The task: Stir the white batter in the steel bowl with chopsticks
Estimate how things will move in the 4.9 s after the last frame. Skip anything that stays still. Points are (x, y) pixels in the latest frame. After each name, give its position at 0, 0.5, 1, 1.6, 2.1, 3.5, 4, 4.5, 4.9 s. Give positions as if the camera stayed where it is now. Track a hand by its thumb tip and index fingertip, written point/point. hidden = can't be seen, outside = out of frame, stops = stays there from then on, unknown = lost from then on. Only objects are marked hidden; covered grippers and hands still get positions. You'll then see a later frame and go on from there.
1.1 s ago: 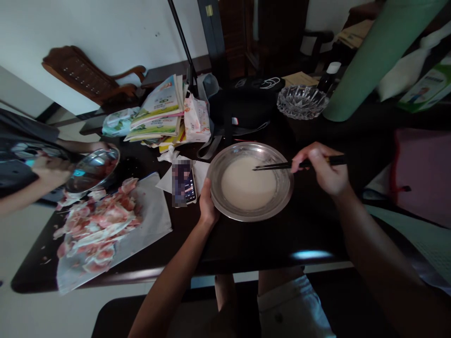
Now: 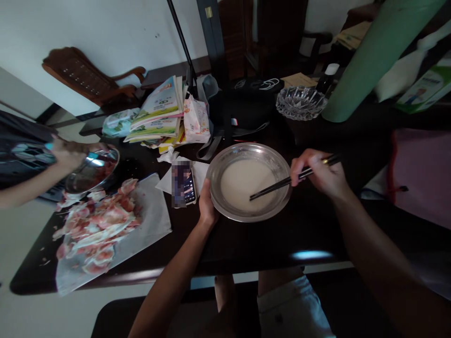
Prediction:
pair of black chopsticks: (295, 177) (309, 168) (279, 171) (283, 181) (313, 171) (289, 168) (288, 182) (308, 170) (279, 171)
right hand: (309, 157)/(293, 173) (328, 143)/(308, 161) (285, 167)/(275, 175) (290, 168)/(284, 185) (330, 143)/(317, 168) (295, 158)/(284, 173) (295, 166)/(285, 184) (325, 144)/(308, 166) (286, 164)/(277, 178)

